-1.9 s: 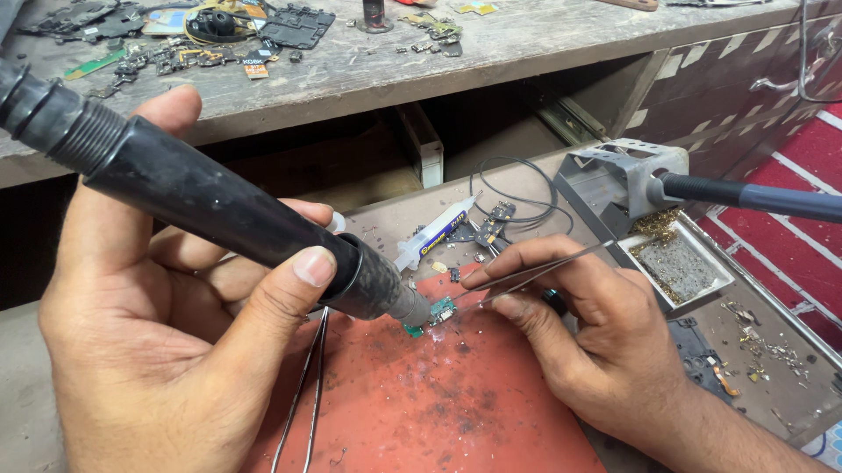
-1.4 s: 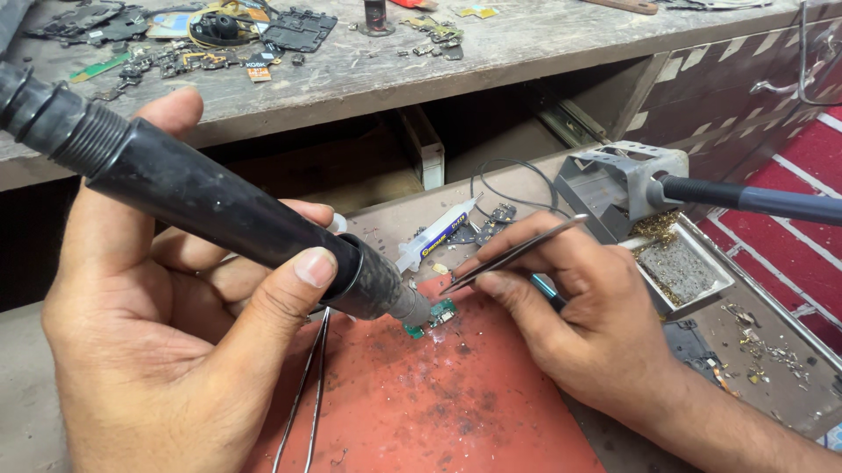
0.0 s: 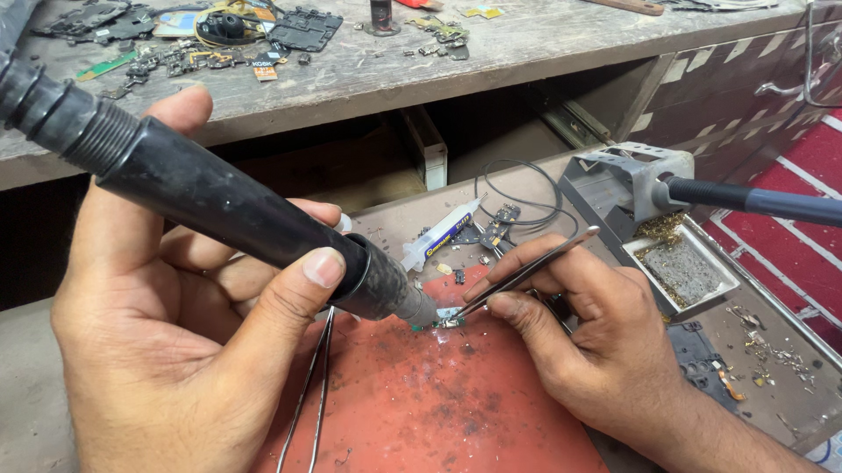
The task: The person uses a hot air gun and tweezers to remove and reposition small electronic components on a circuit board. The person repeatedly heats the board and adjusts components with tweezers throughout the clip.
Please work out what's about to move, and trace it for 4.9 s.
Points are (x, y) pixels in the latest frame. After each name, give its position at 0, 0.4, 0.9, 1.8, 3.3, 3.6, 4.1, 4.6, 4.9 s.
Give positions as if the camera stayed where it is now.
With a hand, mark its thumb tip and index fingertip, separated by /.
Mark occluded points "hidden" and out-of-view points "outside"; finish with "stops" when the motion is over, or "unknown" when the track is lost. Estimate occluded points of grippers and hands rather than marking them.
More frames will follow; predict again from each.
black hot air gun: (224, 205) (222, 206) (219, 204) (213, 202) (177, 199) stops
dark metal tweezers: (522, 273) (525, 275) (525, 272) (533, 271) (535, 231) (537, 233) (567, 240) (559, 237) (550, 234)
tiny black component: (459, 276) (459, 276) (459, 276) (459, 276) (459, 276) (464, 277) (482, 295) stops
left hand: (324, 250)/(195, 106) (324, 252)/(195, 104) (322, 251)/(193, 103) (320, 244)/(185, 100) (283, 226)/(90, 77) (283, 225)/(91, 76) (286, 226)/(89, 74) (289, 227)/(94, 77) (288, 227)/(104, 85)
right hand: (500, 296)/(490, 281) (498, 295)/(492, 282) (502, 296)/(501, 281) (507, 294)/(504, 275) (513, 255)/(512, 233) (515, 259)/(512, 232) (543, 270)/(539, 239) (540, 266)/(531, 230) (535, 264)/(524, 217)

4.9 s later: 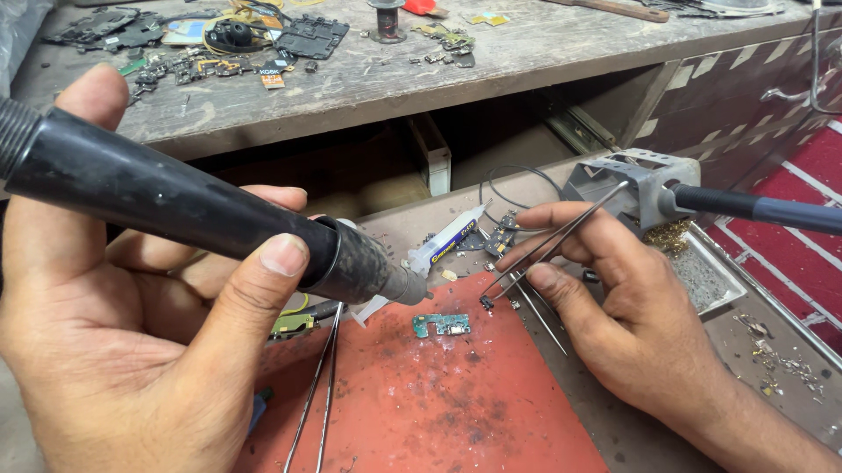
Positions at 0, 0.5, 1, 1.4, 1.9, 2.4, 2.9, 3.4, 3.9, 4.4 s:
dark metal tweezers: (554, 242) (550, 241) (553, 245) (544, 238) (495, 265) (491, 261) (483, 266) (533, 238) (564, 230) (555, 246)
tiny black component: (487, 304) (487, 304) (488, 305) (468, 306) (431, 322) (430, 322) (429, 321) (474, 302) (481, 312) (481, 312)
right hand: (538, 272)/(527, 224) (535, 271)/(521, 224) (536, 278)/(527, 239) (522, 273)/(515, 226) (476, 301)/(469, 253) (472, 298)/(465, 251) (458, 301)/(450, 262) (510, 271)/(514, 238) (541, 267)/(533, 218) (539, 283)/(530, 219)

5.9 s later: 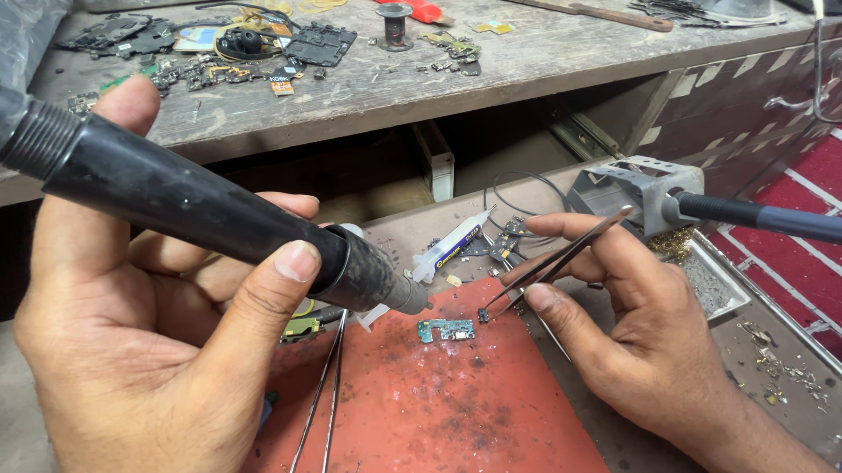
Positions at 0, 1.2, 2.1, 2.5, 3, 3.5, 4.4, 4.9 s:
dark metal tweezers: (555, 260) (557, 263) (551, 261) (555, 257) (497, 266) (490, 276) (515, 265) (523, 283)
tiny black component: (484, 317) (487, 317) (485, 318) (484, 316) (438, 328) stops
left hand: (301, 248)/(139, 95) (304, 249)/(145, 94) (304, 251)/(144, 95) (308, 250)/(150, 95) (302, 252)/(144, 89) (300, 254)/(140, 87) (306, 256)/(149, 91) (312, 258)/(157, 92)
right hand: (537, 294)/(532, 229) (536, 295)/(531, 235) (534, 295)/(526, 235) (530, 291)/(526, 225) (474, 307)/(468, 234) (471, 320)/(462, 239) (490, 298)/(484, 249) (495, 311)/(492, 289)

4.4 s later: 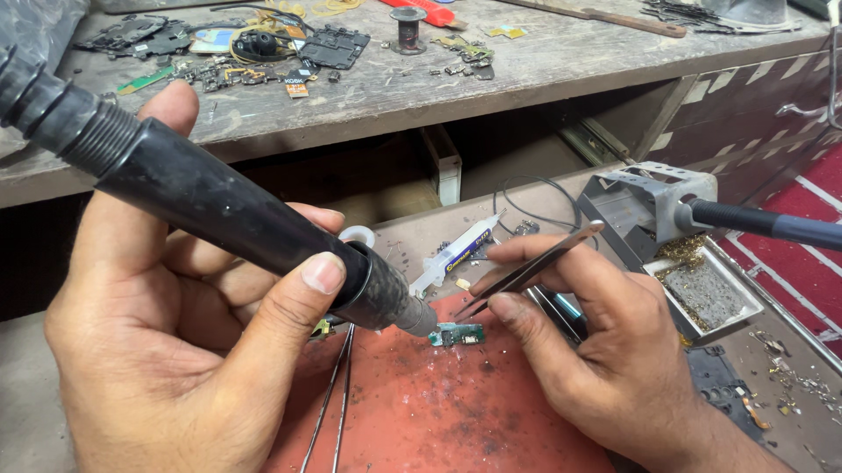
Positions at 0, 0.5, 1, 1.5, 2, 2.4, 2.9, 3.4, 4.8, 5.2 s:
dark metal tweezers: (529, 271) (536, 288) (531, 290) (535, 293) (538, 298) (531, 302) (527, 283) stops
right hand: (503, 302)/(498, 254) (507, 316)/(504, 294) (505, 319)/(499, 295) (508, 321)/(504, 301) (514, 329)/(510, 308) (505, 330)/(503, 307) (506, 316)/(506, 274) (503, 327)/(497, 288) (496, 328)/(490, 276) (499, 322)/(491, 285)

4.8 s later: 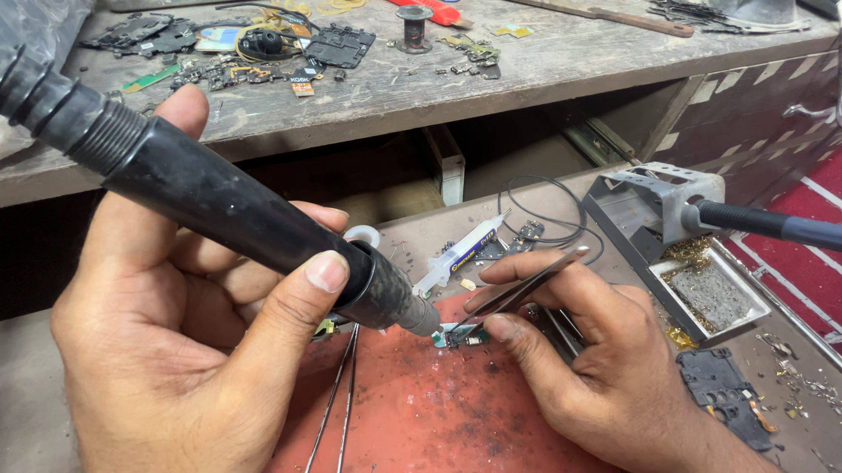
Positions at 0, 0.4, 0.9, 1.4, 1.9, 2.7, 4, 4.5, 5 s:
dark metal tweezers: (520, 290) (525, 287) (520, 289) (525, 292) (544, 280) (533, 283) stops
right hand: (498, 328)/(492, 275) (501, 322)/(493, 285) (495, 328)/(490, 286) (494, 326)/(496, 276) (514, 302)/(515, 279) (513, 305)/(517, 280) (506, 317)/(505, 292) stops

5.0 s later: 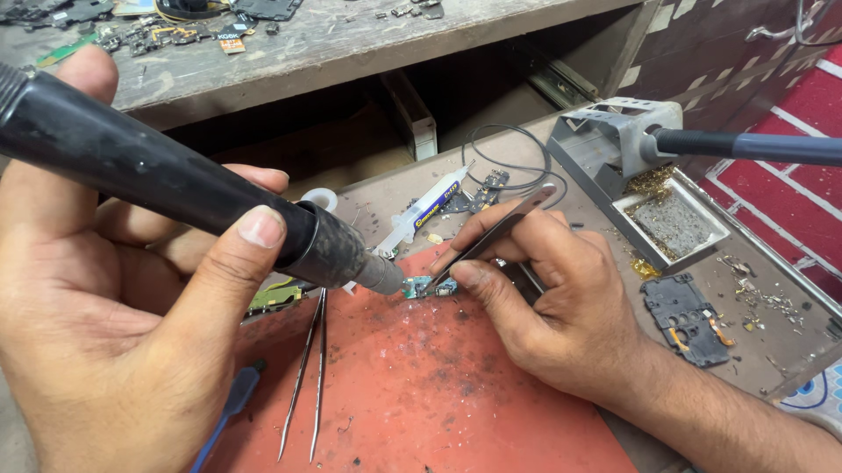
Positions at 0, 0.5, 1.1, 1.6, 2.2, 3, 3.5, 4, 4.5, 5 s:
dark metal tweezers: (489, 236) (487, 240) (484, 241) (484, 242) (486, 243) (487, 242) (499, 235) (486, 252) stops
left hand: (265, 218)/(92, 67) (265, 220)/(97, 68) (268, 220)/(110, 69) (269, 220)/(111, 68) (272, 220)/(109, 71) (272, 216)/(111, 68) (271, 220)/(93, 71) (268, 219)/(96, 69) (266, 221)/(92, 74) (269, 218)/(98, 70)
right hand: (469, 272)/(470, 243) (468, 270)/(467, 242) (461, 271)/(463, 245) (461, 272)/(460, 247) (465, 269)/(461, 248) (467, 271)/(466, 247) (472, 264)/(476, 236) (467, 286)/(462, 257) (468, 284)/(463, 265) (458, 283)/(456, 267)

